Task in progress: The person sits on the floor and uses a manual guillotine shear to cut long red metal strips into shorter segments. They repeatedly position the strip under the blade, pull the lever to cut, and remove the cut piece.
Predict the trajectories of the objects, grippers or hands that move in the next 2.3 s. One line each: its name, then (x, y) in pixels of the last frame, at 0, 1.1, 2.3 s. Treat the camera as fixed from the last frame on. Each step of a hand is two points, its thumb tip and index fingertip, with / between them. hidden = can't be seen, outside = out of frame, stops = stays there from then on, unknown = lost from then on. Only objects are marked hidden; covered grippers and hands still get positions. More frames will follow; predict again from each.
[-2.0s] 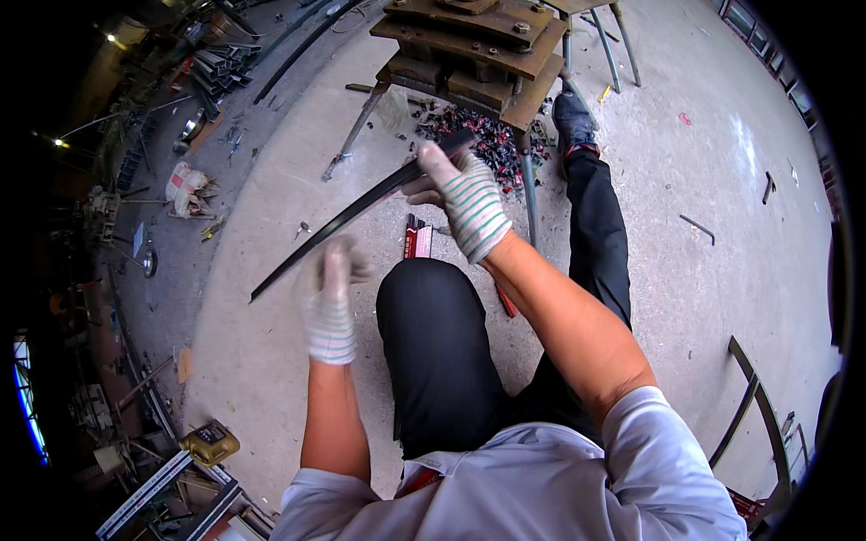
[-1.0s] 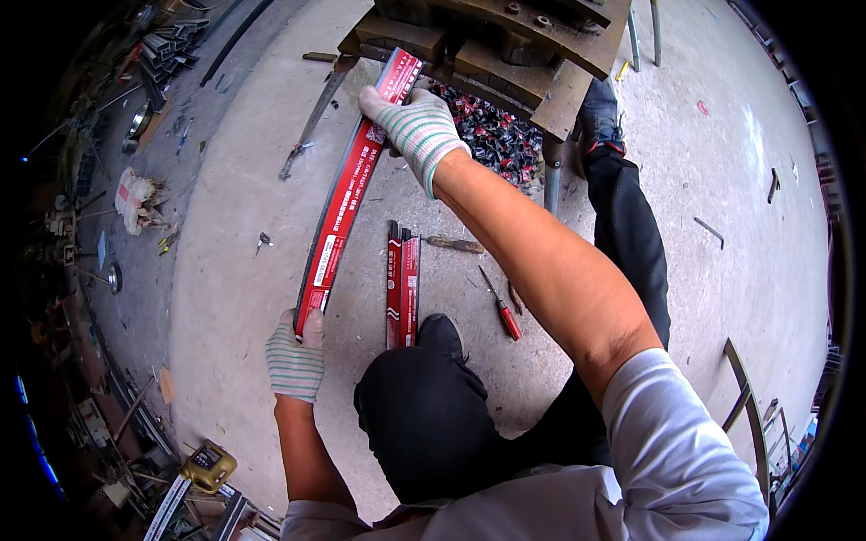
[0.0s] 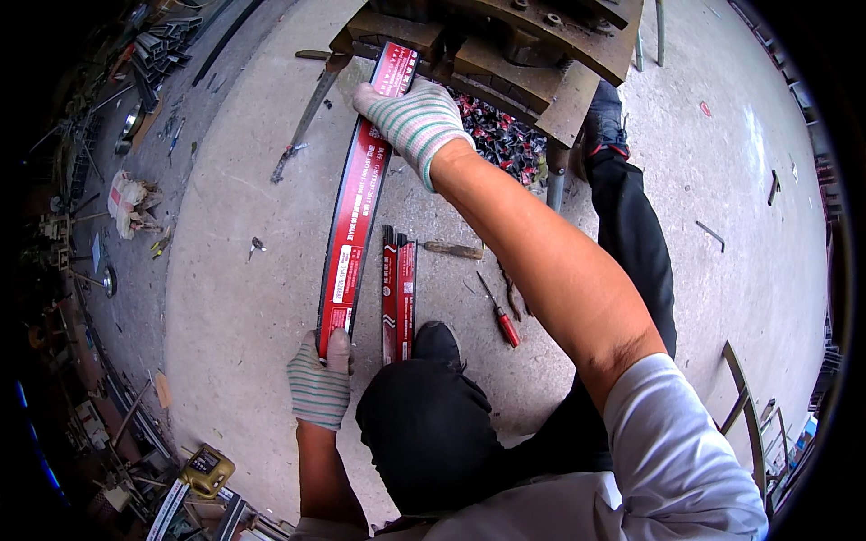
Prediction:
long red metal strip: (359, 197) (362, 200) (350, 170)
left hand: (340, 329)/(339, 341) (332, 330)/(330, 347) (295, 280)/(292, 294)
right hand: (359, 93)/(379, 123) (360, 94)/(376, 114) (415, 202)/(413, 221)

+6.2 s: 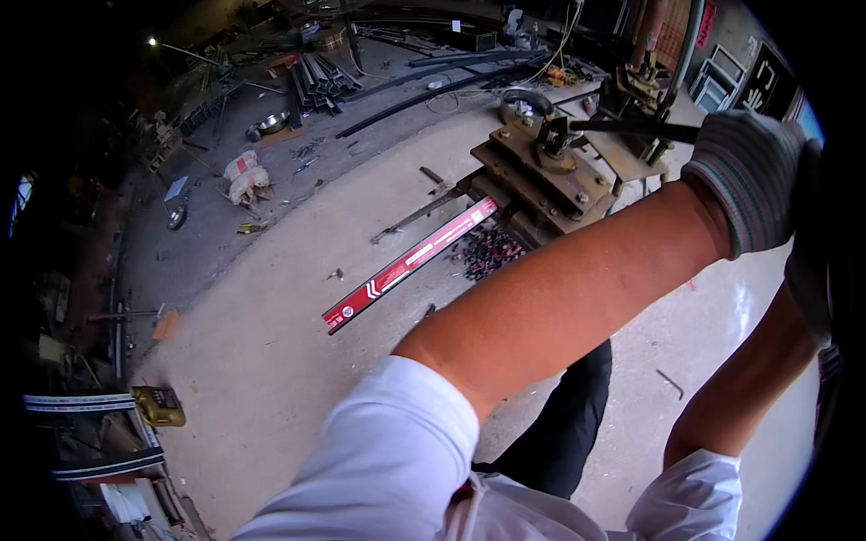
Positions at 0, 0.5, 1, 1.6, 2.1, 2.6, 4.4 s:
long red metal strip: (410, 261) (410, 261) (410, 261) (410, 261) (410, 261) (410, 261) (351, 330)
long dark shear lever: (643, 130) (655, 146) (669, 165) (598, 259) (607, 240) (591, 86) (591, 86)

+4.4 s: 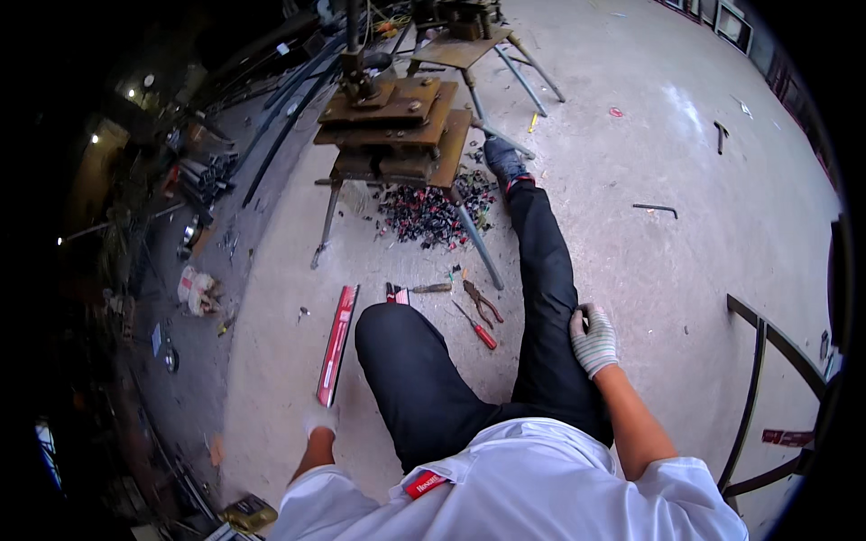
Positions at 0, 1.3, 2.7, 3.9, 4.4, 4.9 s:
long red metal strip: (336, 345) (369, 350) (381, 336) (382, 342) (368, 336) (358, 330)
long dark shear lever: (353, 20) hidden hidden outside hidden hidden
left hand: (338, 405)/(317, 396) (397, 407)/(393, 412) (413, 395)/(409, 398) (411, 398)/(407, 401) (408, 410)/(403, 412) (393, 397)/(383, 399)

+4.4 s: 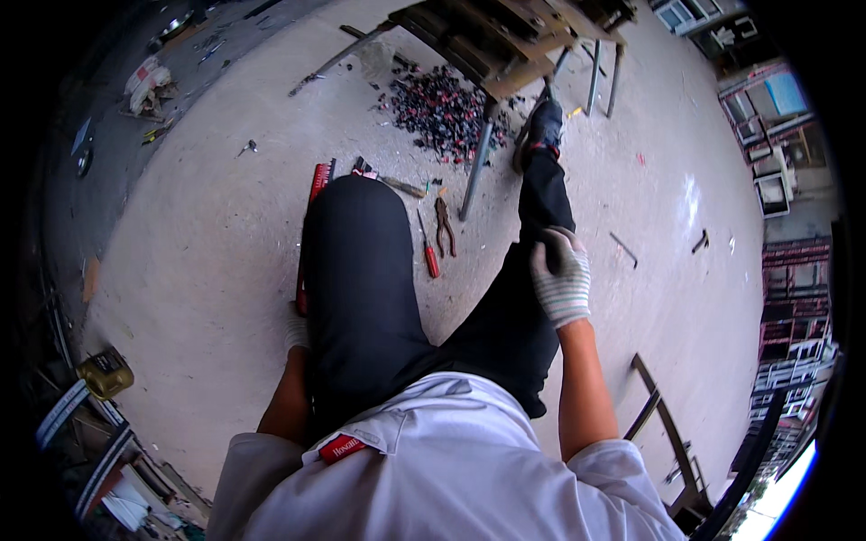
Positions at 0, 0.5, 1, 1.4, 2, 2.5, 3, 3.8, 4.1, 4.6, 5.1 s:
long red metal strip: (311, 203) (318, 181) (328, 195) (332, 172) (340, 118) stops
red-handled screwdriver: (428, 248) (428, 248) (428, 248) (428, 248) (427, 246) (426, 225) (408, 90) (402, 45) (411, 44) (419, 38) (424, 48)
left hand: (316, 303)/(307, 303) (308, 282)/(294, 280) (294, 279)/(282, 277) (315, 243)/(302, 236) (336, 224)/(331, 218) (353, 199)/(351, 196) (390, 114)/(393, 111) (401, 65)/(393, 43) (410, 61)/(404, 39) (421, 52)/(417, 35) (428, 74)/(417, 48)
right hand: (542, 246)/(547, 234) (486, 259)/(489, 253) (474, 228)/(479, 224) (472, 171)/(491, 163) (437, 253)/(451, 246) (422, 240)/(432, 236) (398, 100)/(403, 103) (408, 41)/(398, 56) (416, 40)/(404, 52) (417, 35)/(409, 44) (433, 44)/(413, 55)

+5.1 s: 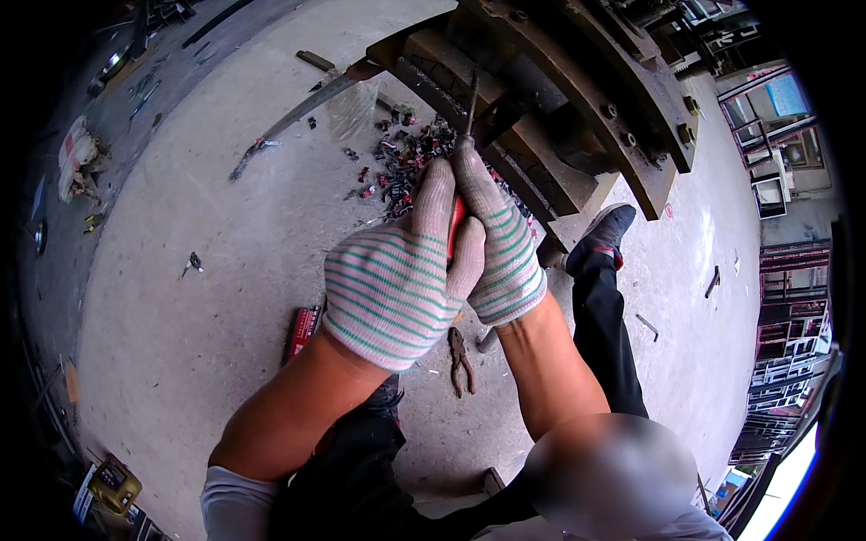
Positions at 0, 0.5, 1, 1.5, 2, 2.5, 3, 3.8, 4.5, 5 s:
red-handled screwdriver: (461, 183) (435, 235) (434, 181) (437, 174) (445, 151) hidden hidden hidden (443, 143) (416, 219)
left hand: (465, 235)/(438, 163) (399, 303)/(383, 263) (408, 322)/(398, 294) (410, 328)/(402, 302) (412, 328)/(407, 303) (412, 330)/(406, 306) (409, 331)/(405, 309) (409, 333)/(405, 310) (413, 331)/(407, 309) (383, 304)/(364, 266)
right hand: (472, 151)/(427, 173) (416, 234)/(415, 233) (412, 178)/(416, 171) (417, 166)/(423, 162) (426, 137)/(432, 131) (432, 111)/(433, 107) (422, 105)/(426, 102) (426, 114)/(437, 101) (424, 133)/(427, 138) (406, 217)/(388, 241)

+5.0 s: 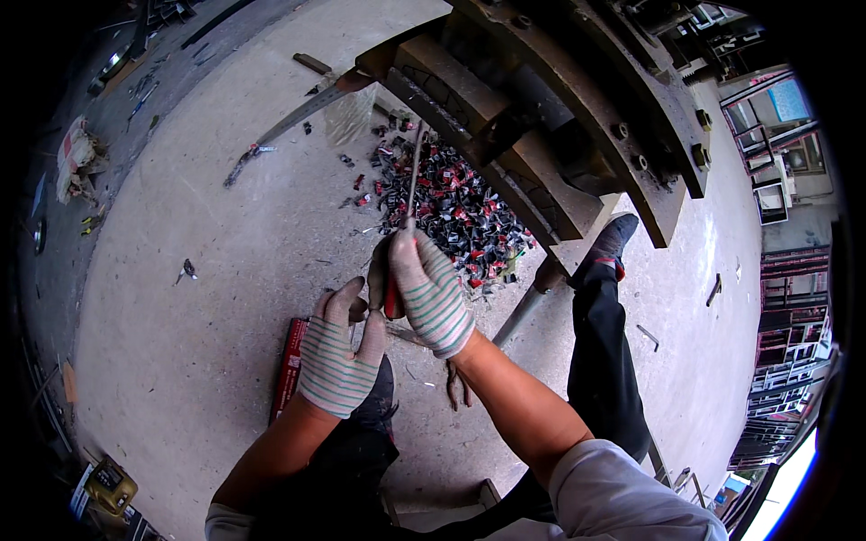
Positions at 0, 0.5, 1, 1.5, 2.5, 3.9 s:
red-handled screwdriver: (407, 237) (411, 206) (414, 184) (401, 177) (391, 175) (411, 227)
left hand: (375, 320)/(356, 282) (370, 318)/(361, 277) (375, 321)/(369, 281) (364, 313)/(357, 269) (376, 271)/(336, 210) (432, 233)/(426, 167)
right hand: (399, 232)/(380, 256) (435, 167)/(373, 219) (450, 156)/(376, 175) (438, 139)/(369, 160) (430, 137)/(366, 156) (446, 381)/(471, 367)

